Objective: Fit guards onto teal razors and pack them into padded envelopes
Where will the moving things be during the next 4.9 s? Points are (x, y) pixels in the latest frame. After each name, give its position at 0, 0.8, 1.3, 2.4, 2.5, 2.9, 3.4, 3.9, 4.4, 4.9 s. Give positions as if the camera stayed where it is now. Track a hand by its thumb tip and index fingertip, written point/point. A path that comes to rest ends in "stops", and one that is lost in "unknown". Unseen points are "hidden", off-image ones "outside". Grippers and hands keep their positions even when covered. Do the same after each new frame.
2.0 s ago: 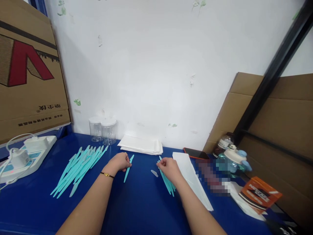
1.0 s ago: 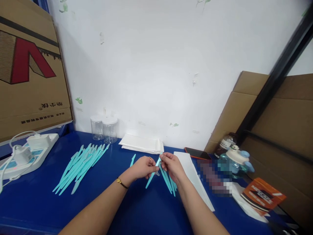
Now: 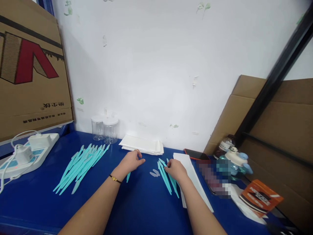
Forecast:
teal razor: (172, 178) (158, 166) (149, 165) (127, 162) (127, 162) (127, 162) hidden hidden hidden hidden
teal razor: hidden hidden hidden (175, 171) (169, 166) (155, 173) (126, 159) (124, 166) hidden hidden
teal razor: hidden hidden hidden hidden hidden hidden hidden hidden (173, 172) (157, 172)
clear razor guard: hidden (160, 150) (169, 153) (157, 172) hidden hidden hidden hidden hidden hidden
clear razor guard: hidden hidden hidden (170, 156) (167, 150) (160, 158) (155, 169) (157, 172) hidden hidden
clear razor guard: hidden hidden hidden hidden hidden hidden hidden hidden (170, 163) (162, 154)
left hand: (145, 159)/(140, 158) (162, 170)/(157, 172) (147, 169)/(145, 170) (154, 165)/(152, 165) (160, 166)/(157, 165) (162, 172)/(156, 173) (129, 159)/(127, 158) (130, 158)/(124, 156) (150, 164)/(147, 165) (161, 168)/(158, 171)
right hand: (167, 168)/(168, 168) (161, 155)/(160, 156) (167, 154)/(166, 156) (171, 161)/(173, 164) (168, 156)/(169, 160) (159, 155)/(158, 159) (155, 173)/(158, 177) (174, 163)/(175, 164) (170, 166)/(171, 165) (161, 156)/(162, 159)

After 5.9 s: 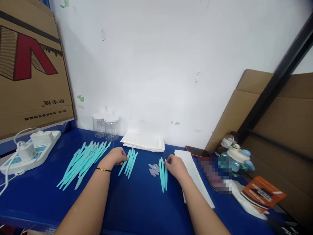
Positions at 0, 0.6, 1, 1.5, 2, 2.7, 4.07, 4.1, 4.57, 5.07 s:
teal razor: (166, 176) (167, 167) (157, 170) (125, 162) hidden hidden hidden hidden hidden hidden
teal razor: hidden hidden hidden (163, 175) (171, 166) (151, 167) hidden hidden hidden hidden
teal razor: hidden hidden (161, 176) (161, 176) (161, 176) (161, 176) (169, 169) (169, 169) (171, 159) (164, 160)
clear razor guard: hidden (170, 148) (169, 149) (157, 167) hidden hidden hidden hidden hidden hidden
clear razor guard: hidden hidden hidden hidden (167, 158) (170, 151) hidden hidden hidden hidden
clear razor guard: hidden hidden hidden hidden (159, 162) (159, 162) (163, 160) (163, 160) (176, 147) (173, 149)
left hand: (127, 159)/(125, 158) (163, 163)/(162, 163) (160, 168)/(157, 171) (127, 158)/(127, 158) (141, 152)/(138, 150) (154, 169)/(149, 170) (163, 175)/(159, 159) (164, 175)/(159, 159) (167, 158)/(166, 151) (165, 167)/(166, 170)
right hand: (168, 162)/(169, 162) (169, 154)/(170, 156) (172, 146)/(171, 149) (159, 162)/(161, 166) (172, 166)/(171, 165) (169, 149)/(167, 152) (170, 171)/(169, 168) (170, 170)/(169, 168) (173, 158)/(174, 157) (177, 147)/(173, 149)

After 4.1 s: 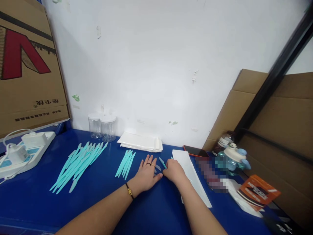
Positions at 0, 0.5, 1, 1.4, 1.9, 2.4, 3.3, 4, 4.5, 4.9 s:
teal razor: (166, 169) (169, 159) (161, 161) (127, 154) hidden hidden hidden hidden hidden hidden
teal razor: hidden hidden hidden hidden (172, 165) (168, 170) (156, 183) (146, 159) (138, 168) (138, 167)
clear razor guard: (161, 160) (174, 147) (171, 150) (168, 158) hidden hidden hidden hidden hidden hidden
clear razor guard: hidden hidden hidden hidden (169, 158) (166, 159) (157, 160) (169, 157) (163, 163) hidden
left hand: (162, 175)/(157, 160) (165, 159)/(164, 152) (163, 168)/(164, 171) (127, 154)/(128, 159) (135, 160)/(131, 158) unknown
right hand: (168, 171)/(167, 168) (171, 158)/(172, 157) (174, 147)/(170, 149) (168, 159)/(168, 162) (172, 162)/(173, 159) unknown

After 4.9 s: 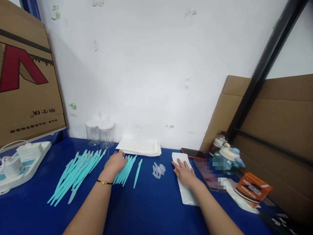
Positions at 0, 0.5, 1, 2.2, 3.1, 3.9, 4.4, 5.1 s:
teal razor: (130, 170) (130, 170) (130, 170) (130, 170) (130, 170) (134, 170) (134, 167) (150, 172)
teal razor: (138, 173) (137, 171) (135, 168) (149, 173) (178, 182) (181, 187) stops
left hand: (127, 158)/(124, 156) (144, 169)/(141, 165) (136, 165)/(137, 162) (148, 172)/(153, 170) (127, 160)/(126, 160) (135, 166)/(131, 165) (134, 165)/(135, 166) (153, 170)/(152, 173)
right hand: (175, 170)/(173, 162) (160, 168)/(158, 170) (155, 173)/(153, 162) (164, 158)/(164, 157) (174, 165)/(172, 163) (165, 163)/(164, 165) (166, 157)/(166, 160) (162, 160)/(162, 162)

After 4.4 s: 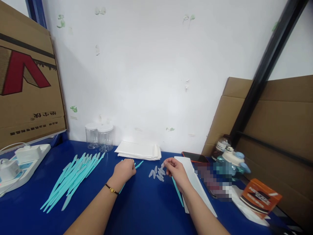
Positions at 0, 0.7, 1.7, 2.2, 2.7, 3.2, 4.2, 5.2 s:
teal razor: (132, 172) (147, 177) hidden hidden hidden hidden hidden hidden
teal razor: hidden hidden (130, 173) (143, 174) (149, 180) (151, 181) hidden hidden
teal razor: hidden hidden hidden hidden hidden hidden (129, 170) (148, 172)
left hand: (133, 169)/(133, 171) (151, 175)/(150, 178) (132, 170)/(133, 170) (146, 168)/(147, 170) (154, 174)/(155, 176) (154, 171)/(154, 172) (131, 167)/(131, 168) (151, 171)/(149, 173)
right hand: (165, 161)/(165, 164) (161, 163)/(161, 166) (165, 171)/(162, 172) (168, 164)/(167, 164) (164, 162)/(165, 160) (162, 165)/(162, 164) (164, 167)/(164, 169) (160, 166)/(161, 169)

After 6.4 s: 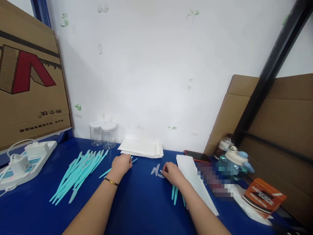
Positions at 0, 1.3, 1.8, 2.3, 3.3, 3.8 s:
teal razor: (124, 166) (150, 172) (173, 185) (170, 190) stops
teal razor: hidden hidden hidden (124, 166) (151, 168) (163, 180)
left hand: (129, 163)/(130, 164) (153, 168)/(153, 169) (127, 162)/(127, 160) (127, 163)/(127, 164) (149, 170)/(149, 171) (138, 162)/(135, 159)
right hand: (164, 172)/(164, 172) (159, 162)/(159, 163) (175, 167)/(175, 168) (162, 175)/(162, 176) (163, 158)/(162, 159) (168, 160)/(167, 162)

